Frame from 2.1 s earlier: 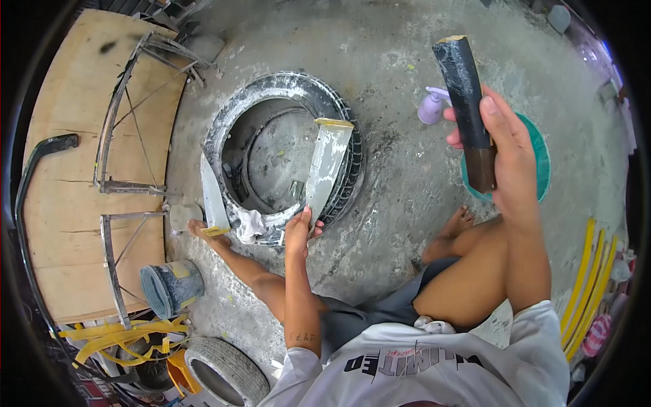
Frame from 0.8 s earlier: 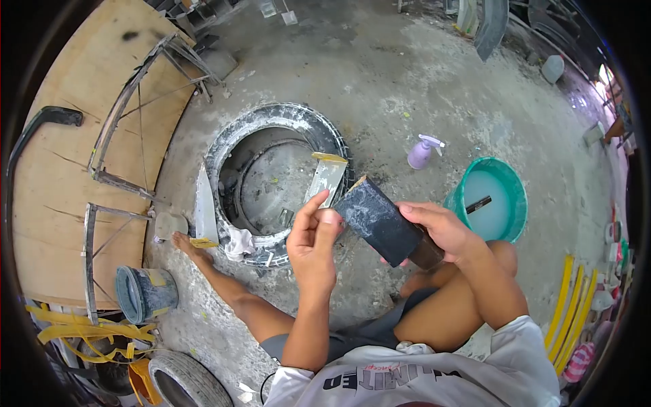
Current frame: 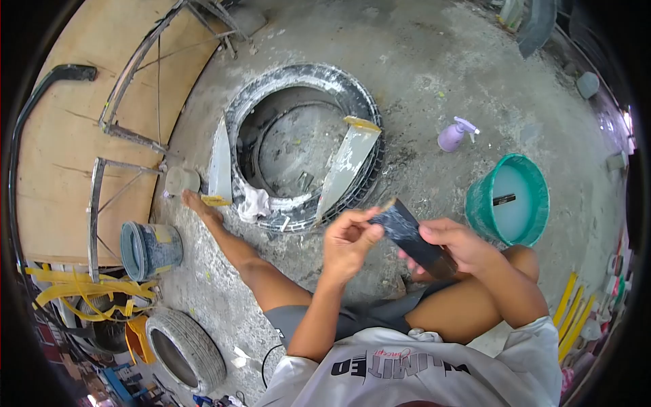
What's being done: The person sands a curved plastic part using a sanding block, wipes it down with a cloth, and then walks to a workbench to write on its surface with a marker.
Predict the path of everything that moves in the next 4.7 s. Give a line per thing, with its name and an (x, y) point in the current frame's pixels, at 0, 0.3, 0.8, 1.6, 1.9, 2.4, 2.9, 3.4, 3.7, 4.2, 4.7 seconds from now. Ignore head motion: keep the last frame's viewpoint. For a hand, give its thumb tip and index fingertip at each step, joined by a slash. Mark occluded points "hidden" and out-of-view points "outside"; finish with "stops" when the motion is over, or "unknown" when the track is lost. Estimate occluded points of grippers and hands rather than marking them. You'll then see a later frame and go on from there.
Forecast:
sanding block wrapped in dark sandpaper: (413, 239) (519, 192) (491, 172) (400, 132) (429, 139) (516, 214) (501, 171) (392, 144) (382, 147) (390, 152) (415, 155)
small white stick: (285, 223) (281, 223) (283, 213) (359, 150) (345, 177) (336, 199) (341, 184) (345, 186) (341, 197) (354, 192) (341, 209)
left hand: (381, 228)/(376, 208) (283, 229)/(277, 221) (283, 220)/(281, 217) (353, 155)/(352, 153) (336, 178)/(337, 176) (329, 199)/(329, 198) (335, 186)/(336, 183) (338, 184)/(342, 181) (335, 198)/(336, 195) (345, 190)/(348, 190) (335, 207)/(337, 205)
right hand: (425, 227)/(402, 230) (517, 199)/(518, 190) (491, 185)/(487, 160) (399, 147)/(375, 101) (424, 147)/(404, 120) (516, 220)/(505, 202) (510, 184)/(493, 155) (404, 151)/(376, 117) (393, 154)/(375, 118) (401, 161)/(378, 126) (415, 160)/(383, 126)

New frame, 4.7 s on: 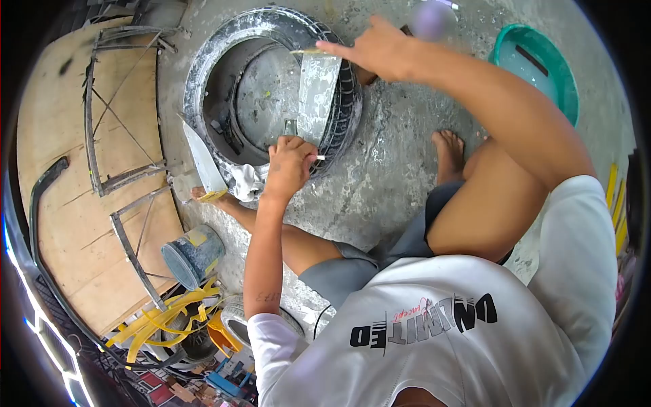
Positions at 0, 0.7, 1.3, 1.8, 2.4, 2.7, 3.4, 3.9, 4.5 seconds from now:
sanding block wrapped in dark sandpaper: (378, 61) (392, 62) (388, 52) (387, 48) (382, 51) (379, 53) (395, 84) stops
small white stick: (318, 158) (319, 90) (313, 121) (309, 146) (322, 138) (316, 75) (322, 60) (317, 69) (322, 59)
left hand: (312, 158)/(313, 154) (314, 94)/(315, 92) (318, 103)/(320, 100) (302, 150)/(303, 148) (313, 142)/(315, 138) (311, 78)/(311, 76) (315, 66)/(316, 64) (313, 72)/(314, 70) (314, 67)/(315, 66)
right hand: (382, 67)/(321, 46) (388, 70)/(339, 62) (370, 64)/(329, 60) (365, 65)/(325, 60) (361, 66)/(321, 58) (365, 66)/(322, 60) (374, 114)/(328, 105) (366, 106)/(326, 104) (368, 103)/(325, 105)

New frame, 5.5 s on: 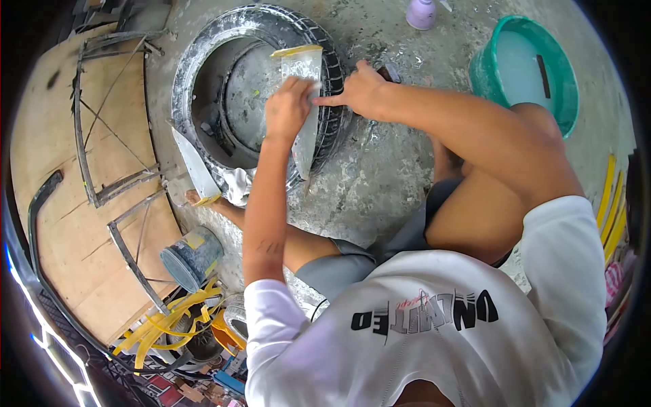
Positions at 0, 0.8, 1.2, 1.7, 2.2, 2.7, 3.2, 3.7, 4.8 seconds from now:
sanding block wrapped in dark sandpaper: (382, 81) (377, 61) (375, 62) (374, 55) (370, 56) (359, 124) (321, 134) (314, 107) (322, 128)
curved gray plastic part with yellow end: (305, 104) (305, 104) (305, 104) (305, 104) (305, 104) (310, 124) (322, 140) (327, 139) (324, 133)
small white stick: (314, 88) (307, 103) (311, 140) (270, 179) stops
left hand: (305, 89)/(306, 86) (298, 108)/(301, 106) (301, 142)/(303, 140) (271, 179)/(268, 178) (266, 188)/(264, 189) (311, 192)/(313, 186) (315, 191)/(331, 192) (317, 191)/(332, 190) (319, 184)/(331, 176)
right hand: (360, 103)/(315, 105) (368, 72)/(313, 69) (363, 70)/(310, 67) (360, 71)/(311, 69) (365, 74)/(308, 67) (352, 122)/(338, 111) (336, 144)/(308, 131) (329, 124)/(307, 111) (323, 139)/(311, 122)

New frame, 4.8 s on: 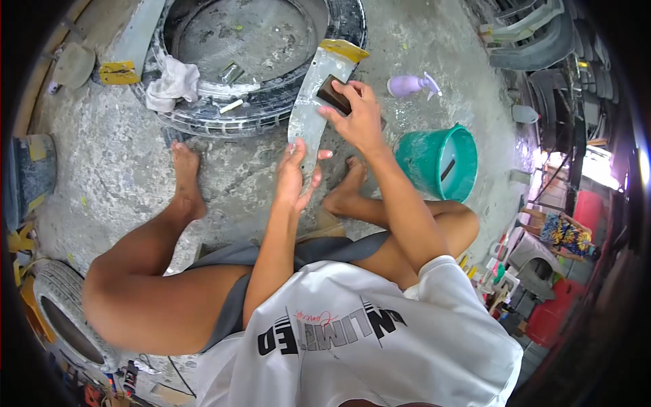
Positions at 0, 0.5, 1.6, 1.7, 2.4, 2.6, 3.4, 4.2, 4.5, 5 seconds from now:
sanding block wrapped in dark sandpaper: (341, 98) (341, 83) (344, 77) (343, 78) (341, 74) (332, 107) (337, 67) (338, 71) (338, 70) (327, 109)
right hand: (330, 106)/(336, 85) (328, 90)/(338, 75) (329, 85)/(343, 63) (332, 86)/(343, 67) (329, 95)/(336, 77) (326, 104)/(331, 88) (329, 74)/(336, 58) (331, 78)/(336, 59) (332, 89)/(333, 70) (325, 121)/(325, 101)

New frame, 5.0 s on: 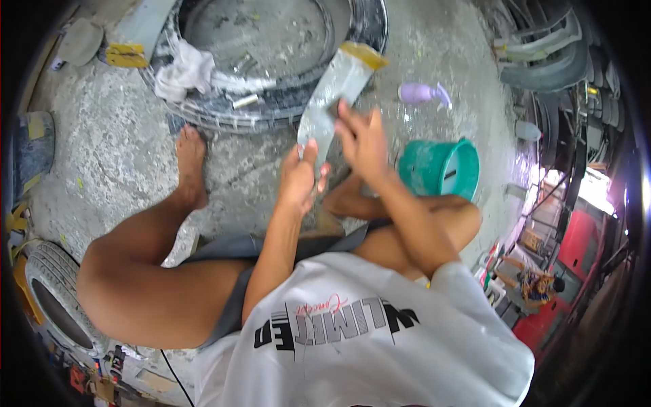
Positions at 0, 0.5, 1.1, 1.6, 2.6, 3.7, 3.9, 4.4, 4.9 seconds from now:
sanding block wrapped in dark sandpaper: (343, 114) (478, 136) (455, 134) (343, 103) (349, 86) (331, 122) (331, 120) (322, 133) (328, 136)
curved gray plastic part with yellow end: (330, 102) (336, 98) (339, 96) (330, 97) (329, 96) (327, 123) (357, 107) (336, 97) (356, 96)
left hand: (315, 139)/(322, 145) (310, 132)/(315, 133) (313, 134)/(317, 135) (315, 135)/(317, 135) (320, 135)/(323, 138) (278, 130)/(293, 150) (342, 65)/(315, 87) (311, 68)/(296, 75) (348, 53)/(336, 69)
right hand: (339, 126)/(342, 106) (473, 136)/(480, 130) (450, 139)/(456, 125) (348, 119)/(346, 98) (343, 93)/(346, 76) (325, 127)/(331, 113) (327, 122)/(328, 114) (316, 152)/(326, 125) (327, 148)/(331, 125)

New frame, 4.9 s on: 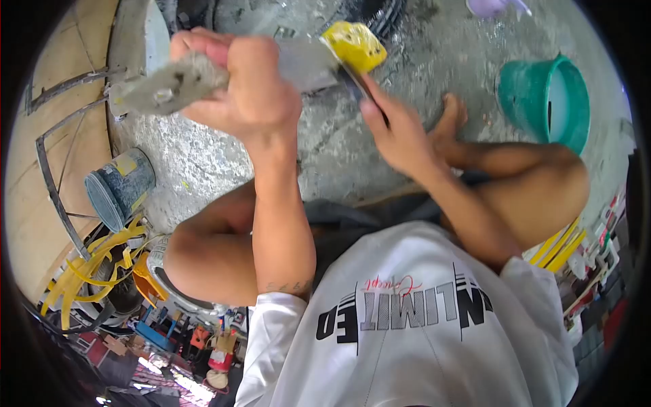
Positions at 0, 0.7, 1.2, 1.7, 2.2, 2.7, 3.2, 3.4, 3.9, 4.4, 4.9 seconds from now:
sanding block wrapped in dark sandpaper: (361, 92) (347, 74) (399, 103) (349, 74) (359, 77) (399, 138) (348, 133) (365, 169) (351, 89) stops
curved gray plastic part with yellow end: (285, 66) (299, 76) (283, 93) (286, 101) (294, 93) (283, 90) (304, 99) (305, 97) (313, 108) (318, 109) (312, 109)
left hand: (233, 36)/(228, 66) (240, 41)/(244, 76) (213, 95)/(217, 122) (249, 116)/(224, 136) (247, 106)/(219, 122) (197, 121)/(202, 134) (234, 170)/(230, 164) (239, 173)/(233, 168) (260, 167)/(254, 168) (275, 171)/(262, 175) (266, 176)/(249, 176)
right hand: (361, 106)/(362, 76) (349, 94)/(352, 64) (423, 83)/(390, 100) (360, 100)/(357, 69) (364, 94)/(362, 61) (403, 147)/(398, 115) (350, 141)/(342, 76) (370, 176)/(348, 129) (363, 126)/(364, 90) (361, 129)/(360, 93) (357, 120)/(355, 83)

